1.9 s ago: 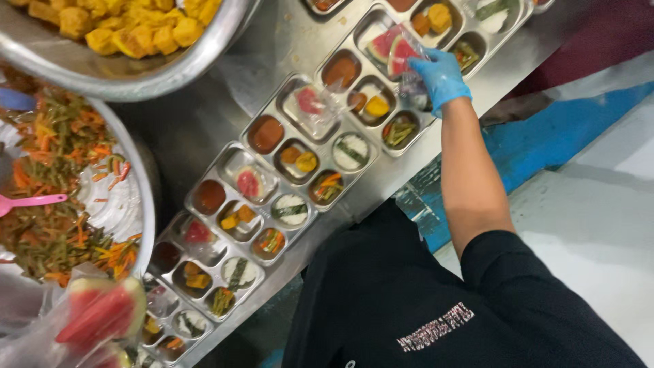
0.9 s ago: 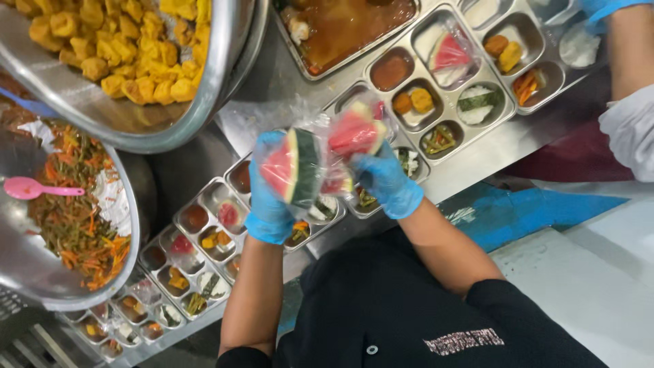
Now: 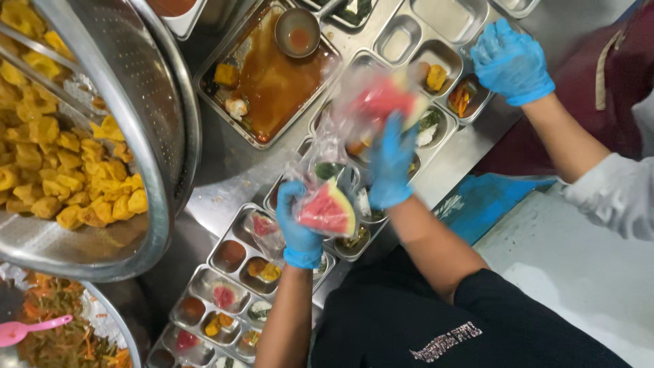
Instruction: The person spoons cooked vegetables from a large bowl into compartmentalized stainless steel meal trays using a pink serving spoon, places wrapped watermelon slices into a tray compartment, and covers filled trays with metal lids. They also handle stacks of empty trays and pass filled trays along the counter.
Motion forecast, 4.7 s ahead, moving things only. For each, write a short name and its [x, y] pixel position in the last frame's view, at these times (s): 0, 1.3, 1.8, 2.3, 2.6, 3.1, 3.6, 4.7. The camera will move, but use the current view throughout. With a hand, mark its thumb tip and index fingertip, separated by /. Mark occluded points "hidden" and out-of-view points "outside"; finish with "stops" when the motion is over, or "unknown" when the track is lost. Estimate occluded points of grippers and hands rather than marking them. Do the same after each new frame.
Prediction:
wrapped watermelon slice: [388, 98] [444, 5] stops
wrapped watermelon slice: [327, 210] [289, 248] [290, 241] [281, 248] [265, 257] [316, 234] [531, 305] outside
wrapped watermelon slice: [327, 171] [285, 209] [285, 207] [279, 217] [262, 223] [342, 251] [457, 291] outside
left hand: [316, 200]/[303, 194] [281, 241]/[266, 236] [281, 231]/[269, 226] [273, 235]/[262, 230] [270, 238]/[258, 233] [299, 236]/[284, 224] [460, 296]/[448, 279] outside

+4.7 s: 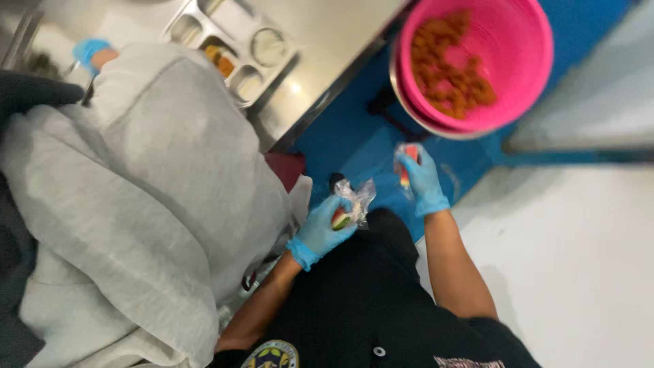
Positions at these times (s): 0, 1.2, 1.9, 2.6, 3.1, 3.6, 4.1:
wrapped watermelon slice: [407, 167] [218, 21] [218, 21] [218, 21] [218, 21] hidden hidden
wrapped watermelon slice: [347, 212] outside outside outside hidden hidden hidden
left hand: [353, 227]/[345, 212] outside outside outside [389, 117]/[375, 103] [309, 329]/[314, 318] outside
right hand: [391, 154]/[393, 150] outside outside outside outside [356, 283]/[351, 282] outside

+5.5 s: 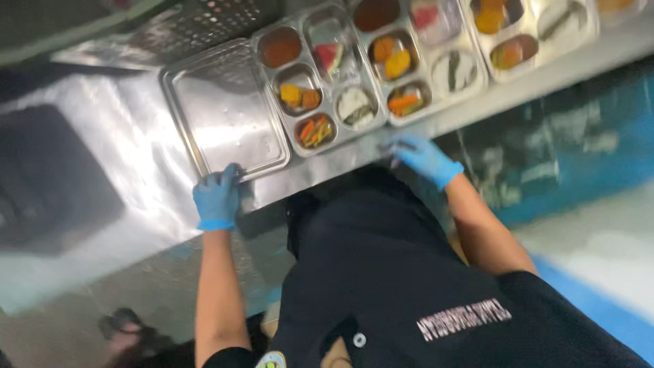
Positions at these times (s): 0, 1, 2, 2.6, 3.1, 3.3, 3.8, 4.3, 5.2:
stack of metal lids: [227, 112] [367, 197] [229, 118] [202, 152] [274, 139] [285, 137] [226, 134] [215, 153] [429, 78]
filled steel meal tray: [319, 82] [319, 82] [215, 125] [196, 155] [181, 151] [129, 163] stops
filled steel meal tray: [419, 53] [419, 53] [419, 53] [419, 53] [419, 53] [419, 53] [419, 53] [419, 53] [359, 64]
left hand: [234, 175]/[236, 166] [258, 159]/[261, 142] [201, 139]/[189, 139] [171, 169]/[162, 169] [176, 173]/[152, 172] [175, 188]/[161, 190] [217, 182]/[208, 174] [193, 173]/[194, 171] [365, 107]/[358, 115]
right hand: [392, 147]/[383, 141] [425, 188]/[427, 171] [243, 72]/[270, 73] [227, 145]/[246, 120] [306, 109]/[306, 127] [307, 109]/[305, 118] [241, 115]/[266, 97] [239, 129]/[263, 123] [479, 47]/[483, 47]

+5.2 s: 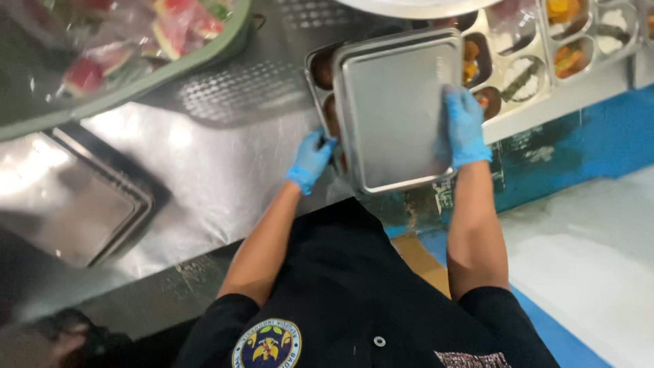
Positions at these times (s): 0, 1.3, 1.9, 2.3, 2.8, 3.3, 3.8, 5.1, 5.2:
stack of metal lids: [399, 110] [255, 145] [287, 137] [512, 124] [393, 88] [358, 80] hidden hidden hidden
filled steel meal tray: [332, 102] [247, 155] [210, 145] [234, 152] [234, 152] [234, 152] hidden hidden hidden
filled steel meal tray: [501, 59] [501, 59] [501, 59] [463, 51] [396, 92] [358, 86] [242, 148] outside outside
left hand: [336, 138]/[329, 143] [223, 166]/[200, 160] [230, 163]/[235, 148] [438, 102]/[431, 96] [364, 105]/[340, 111] [327, 91]/[305, 103] [212, 168]/[196, 170] outside outside
right hand: [448, 91]/[450, 86] [285, 121]/[297, 108] [356, 124]/[365, 111] [568, 104]/[564, 98] [424, 46]/[430, 62] [388, 27]/[387, 51] [277, 120]/[286, 101] outside outside

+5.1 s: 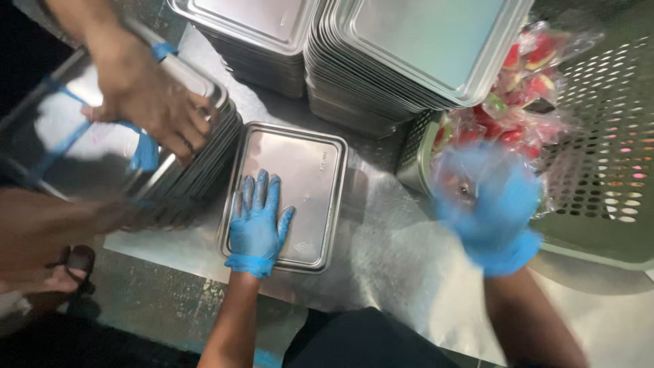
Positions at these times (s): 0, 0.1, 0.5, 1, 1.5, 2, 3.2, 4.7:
stack of metal lids: [434, 41] [434, 41] outside outside outside outside outside [568, 320]
left hand: [292, 211]/[275, 179] [291, 208]/[272, 176] [291, 204]/[274, 171] [298, 192]/[282, 160] [301, 194]/[285, 165] [301, 146]/[281, 102] outside [517, 322]/[488, 301]
right hand: [423, 180]/[433, 162] [438, 127]/[456, 104] [494, 51]/[496, 56] [561, 10]/[567, 20] [440, 91]/[452, 75] [469, 73]/[474, 60] outside [588, 326]/[577, 321]

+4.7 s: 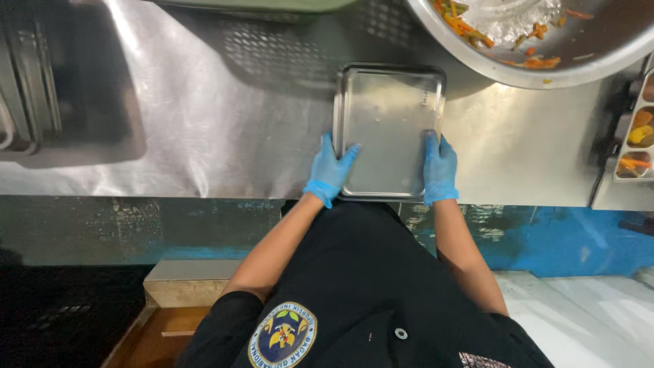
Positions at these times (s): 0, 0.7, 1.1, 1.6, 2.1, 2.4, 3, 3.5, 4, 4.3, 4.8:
stack of metal lids: [390, 131] [307, 124] [360, 143] [561, 225] [435, 163] [383, 145] [372, 123] [369, 129] [409, 132] [458, 174] [429, 204]
filled steel meal tray: [390, 135] [303, 125] [246, 98] [225, 112] stops
filled steel meal tray: [638, 128] [638, 128] [638, 128] outside [441, 154] [407, 150] [338, 121] [346, 118] [336, 119] [337, 145] outside
left hand: [358, 149]/[338, 138] [251, 136]/[261, 130] [207, 126]/[199, 128] [477, 147]/[467, 129] [344, 162]/[336, 155] [344, 164]/[327, 151] [338, 134]/[318, 126] [336, 138]/[317, 128] [327, 146]/[318, 141] [293, 157]/[266, 134] outside
right hand: [430, 134]/[429, 135] [336, 127]/[360, 125] [406, 178]/[418, 151] [595, 251]/[582, 235] [482, 158]/[473, 149] [422, 138]/[423, 131] [409, 127]/[410, 129] [401, 146]/[416, 153] [445, 154]/[439, 148] [477, 193]/[455, 178] [431, 188]/[417, 184]

